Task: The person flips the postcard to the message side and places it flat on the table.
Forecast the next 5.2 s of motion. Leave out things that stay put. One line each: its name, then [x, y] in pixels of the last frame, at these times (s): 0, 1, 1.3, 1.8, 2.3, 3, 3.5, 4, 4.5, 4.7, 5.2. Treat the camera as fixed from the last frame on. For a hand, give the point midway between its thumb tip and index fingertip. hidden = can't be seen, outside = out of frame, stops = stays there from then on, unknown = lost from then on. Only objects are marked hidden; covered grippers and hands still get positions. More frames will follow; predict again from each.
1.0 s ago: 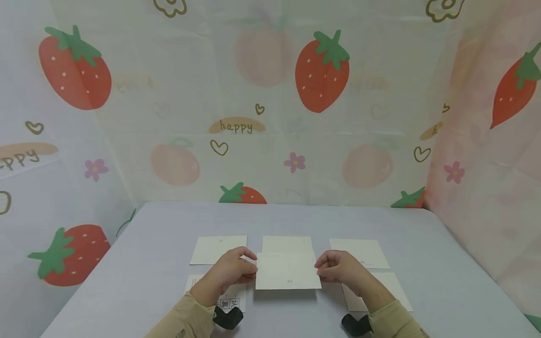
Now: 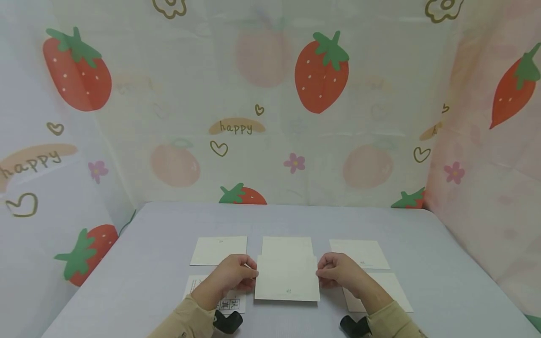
cream postcard: [287, 278] [291, 289] stops
left hand: [257, 265] [259, 273] [259, 271] [258, 269] [249, 264] [226, 261] [208, 261] [191, 259] [182, 264] stops
right hand: [310, 264] [312, 273] [311, 273] [312, 268] [309, 259] [285, 253] [265, 259] [251, 264] [250, 269] stops

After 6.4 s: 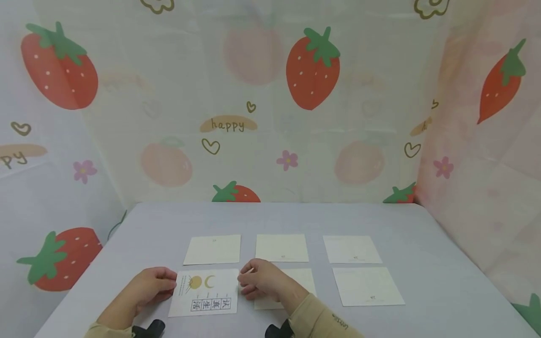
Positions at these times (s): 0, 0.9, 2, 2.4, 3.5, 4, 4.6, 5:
white postcard with sun and moon print: [205, 292] [207, 288] [214, 273] [213, 271] [213, 276] [212, 276] [208, 283] [204, 286]

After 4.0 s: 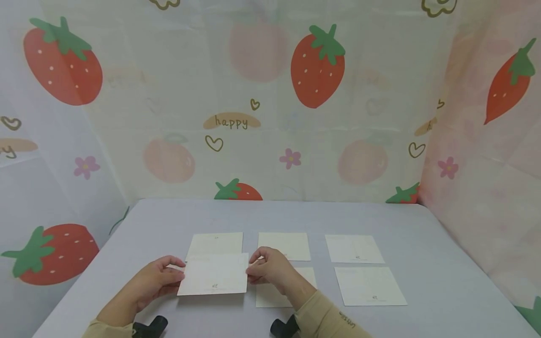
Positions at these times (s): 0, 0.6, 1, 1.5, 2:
white postcard with sun and moon print: [214, 273] [210, 279] [206, 283] [208, 286] [209, 287]
left hand: [189, 263] [185, 264] [182, 268] [182, 274] [182, 274]
right hand: [246, 261] [243, 266] [240, 268] stops

